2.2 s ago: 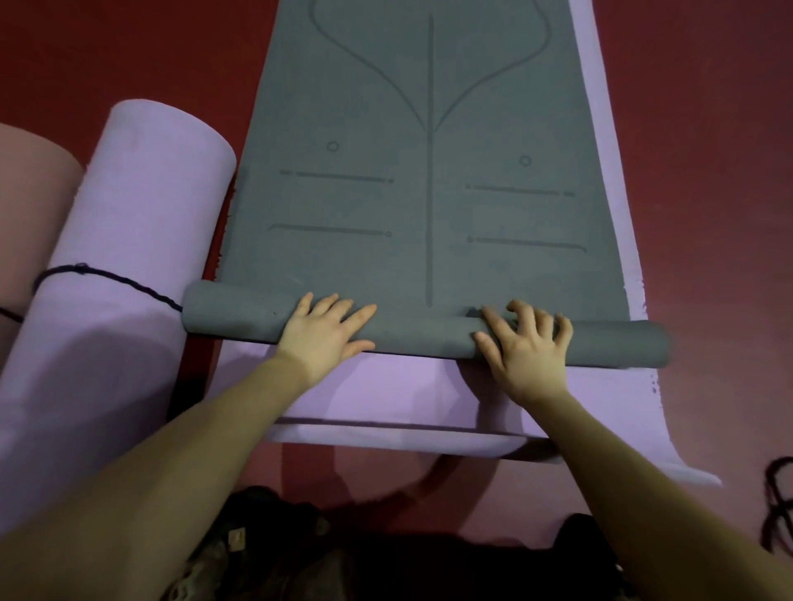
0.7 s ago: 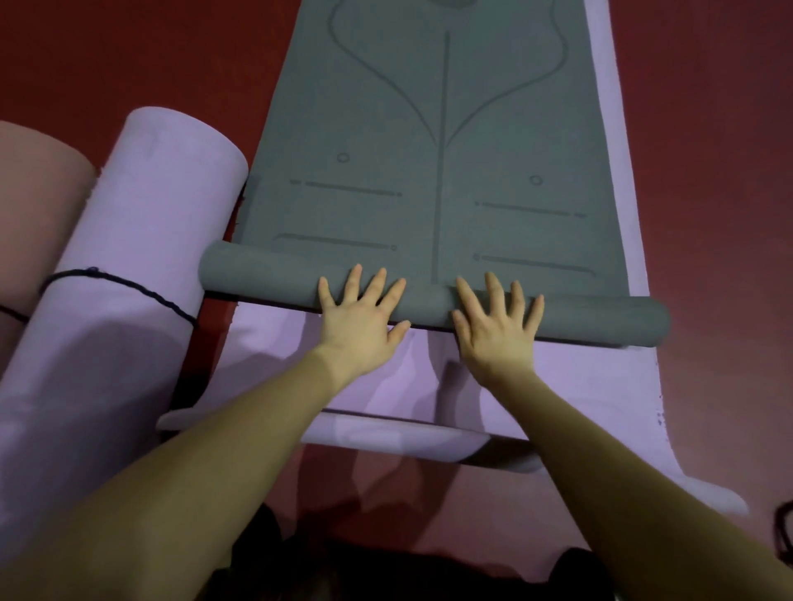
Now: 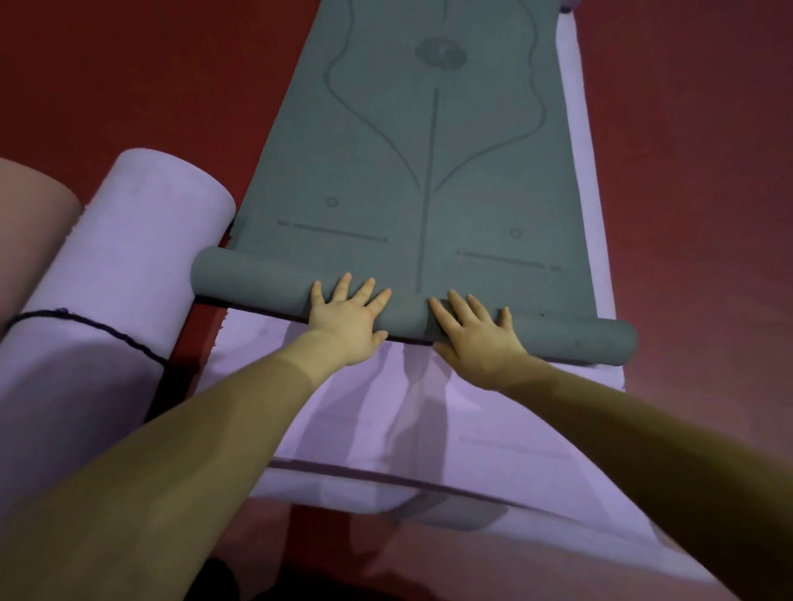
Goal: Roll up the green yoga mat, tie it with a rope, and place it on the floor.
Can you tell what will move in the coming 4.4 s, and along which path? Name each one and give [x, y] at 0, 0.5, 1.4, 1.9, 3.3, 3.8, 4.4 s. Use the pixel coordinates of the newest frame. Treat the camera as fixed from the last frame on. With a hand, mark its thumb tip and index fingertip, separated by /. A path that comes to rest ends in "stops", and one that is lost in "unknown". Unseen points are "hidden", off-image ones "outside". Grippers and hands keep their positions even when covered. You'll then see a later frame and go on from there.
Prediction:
green yoga mat: [425, 204] [434, 187] [438, 181] [454, 228] [449, 227] [451, 206] [451, 185]
left hand: [387, 325]/[387, 282] [397, 317]/[402, 267] [396, 289]/[404, 243] [407, 382]/[416, 329] [422, 351]/[424, 305] [425, 316]/[422, 270] [418, 299]/[431, 233]
right hand: [432, 338]/[432, 291] [432, 313]/[442, 266] [454, 322]/[462, 279] [466, 400]/[473, 355] [464, 338]/[466, 314] [467, 332]/[473, 302] [470, 308]/[476, 252]

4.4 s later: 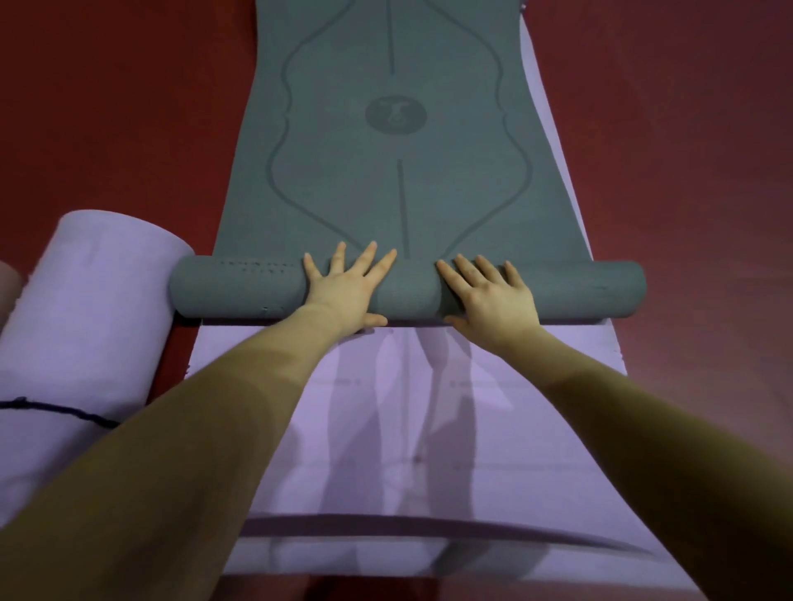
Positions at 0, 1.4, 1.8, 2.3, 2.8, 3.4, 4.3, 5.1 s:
green yoga mat: [403, 192] [406, 267] [405, 246] [402, 232] [396, 205] [396, 199] [415, 265] [413, 263]
left hand: [389, 318]/[391, 246] [394, 425]/[401, 346] [394, 363]/[388, 324] [382, 360]/[377, 309] [382, 336]/[375, 266] [369, 317]/[369, 243] [385, 425]/[394, 345] [384, 391]/[377, 343]
right hand: [447, 319]/[443, 258] [439, 427]/[440, 374] [431, 361]/[435, 330] [423, 362]/[433, 322] [429, 356]/[436, 286] [437, 332]/[414, 257] [461, 441]/[438, 359] [436, 372]/[434, 332]

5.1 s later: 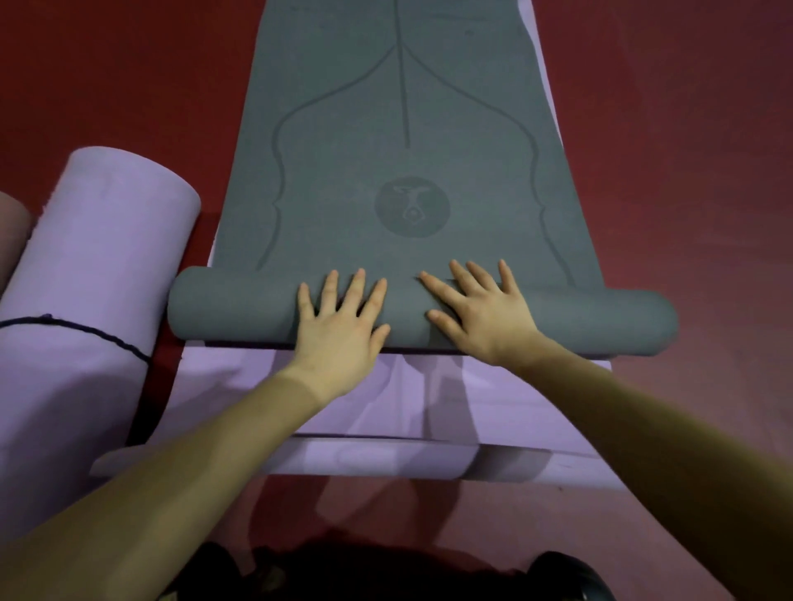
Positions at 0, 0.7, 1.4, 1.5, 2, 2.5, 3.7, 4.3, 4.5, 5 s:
green yoga mat: [413, 208] [409, 172] [406, 138] [407, 140] [412, 168] [417, 214] [415, 171] [414, 149] [413, 145] [420, 181]
left hand: [382, 326]/[377, 284] [380, 297]/[381, 232] [375, 267]/[383, 181] [375, 264]/[384, 182] [382, 300]/[392, 225] [386, 367]/[402, 282] [403, 270]/[395, 218] [389, 258]/[392, 171] [390, 256]/[395, 169] [388, 317]/[394, 239]
right hand: [430, 310]/[429, 278] [435, 281]/[438, 259] [429, 266]/[428, 186] [435, 268]/[429, 189] [456, 318]/[444, 242] [451, 378]/[448, 300] [445, 268]/[450, 241] [438, 264]/[442, 181] [439, 261]/[439, 177] [461, 327]/[458, 250]

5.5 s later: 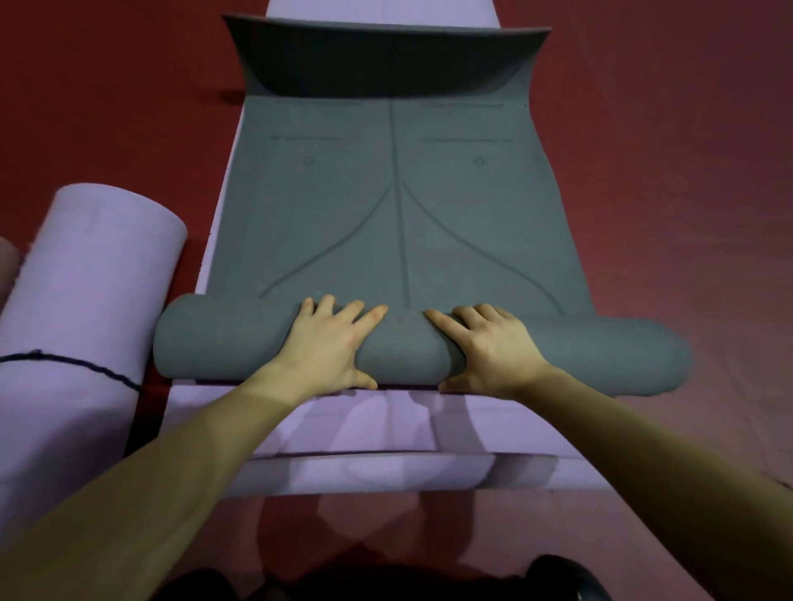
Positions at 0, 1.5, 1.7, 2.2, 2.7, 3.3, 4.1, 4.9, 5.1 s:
green yoga mat: [404, 242] [400, 194] [398, 187] [399, 177] [408, 221] [421, 277] [419, 239] [413, 204] [412, 205]
left hand: [378, 380]/[383, 296] [391, 273]/[386, 205] [388, 276]/[385, 198] [374, 264]/[386, 185] [386, 322]/[398, 242] [392, 378]/[403, 285] [405, 294]/[396, 250] [386, 273]/[388, 187] [380, 272]/[389, 184]
right hand: [447, 401]/[436, 318] [433, 301]/[437, 251] [430, 288]/[435, 224] [444, 276]/[431, 198] [470, 339]/[451, 259] [469, 391]/[459, 324] [435, 305]/[444, 271] [429, 277]/[438, 188] [437, 278]/[430, 190]

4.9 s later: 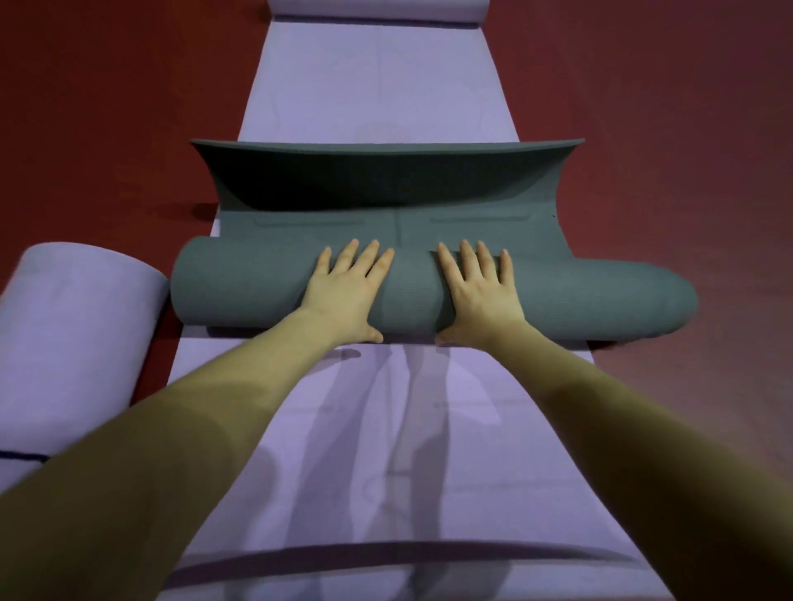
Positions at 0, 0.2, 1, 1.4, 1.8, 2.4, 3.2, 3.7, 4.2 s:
green yoga mat: [415, 258] [413, 259] [417, 325] [424, 368] [426, 338] [434, 296] [440, 329] [441, 387] [443, 332]
left hand: [386, 333]/[388, 241] [380, 331]/[389, 237] [385, 392]/[395, 304] [386, 433]/[398, 328] [395, 395]/[378, 350] [419, 353]/[416, 255] [409, 379]/[425, 281] [392, 461]/[406, 357] [426, 360]/[421, 291]
right hand: [433, 335]/[441, 241] [441, 335]/[433, 243] [477, 417]/[454, 324] [462, 442]/[454, 350] [444, 362]/[451, 315] [449, 356]/[459, 271] [486, 398]/[467, 303] [487, 463]/[473, 354] [483, 356]/[494, 305]

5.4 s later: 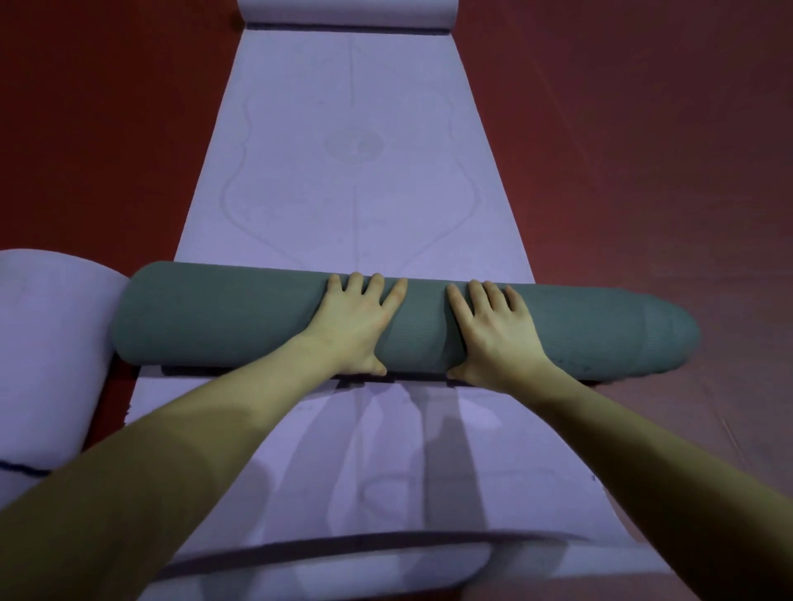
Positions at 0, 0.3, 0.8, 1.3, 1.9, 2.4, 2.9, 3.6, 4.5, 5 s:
green yoga mat: [406, 326] [408, 384] [404, 375] [404, 339] [408, 367] [412, 409] [448, 405] [453, 400] hidden hidden
left hand: [385, 367]/[401, 273] [389, 431]/[407, 324] [411, 405]/[428, 322] [431, 396]/[442, 285] [434, 413]/[449, 312] [520, 421]/[506, 349] [631, 453]/[631, 365] [607, 464]/[642, 358] unknown
right hand: [465, 380]/[466, 297] [473, 451]/[476, 354] [473, 410]/[494, 354] [503, 420]/[510, 315] [518, 438]/[518, 338] [576, 463]/[589, 406] [711, 564]/[714, 542] [698, 490]/[682, 480] unknown

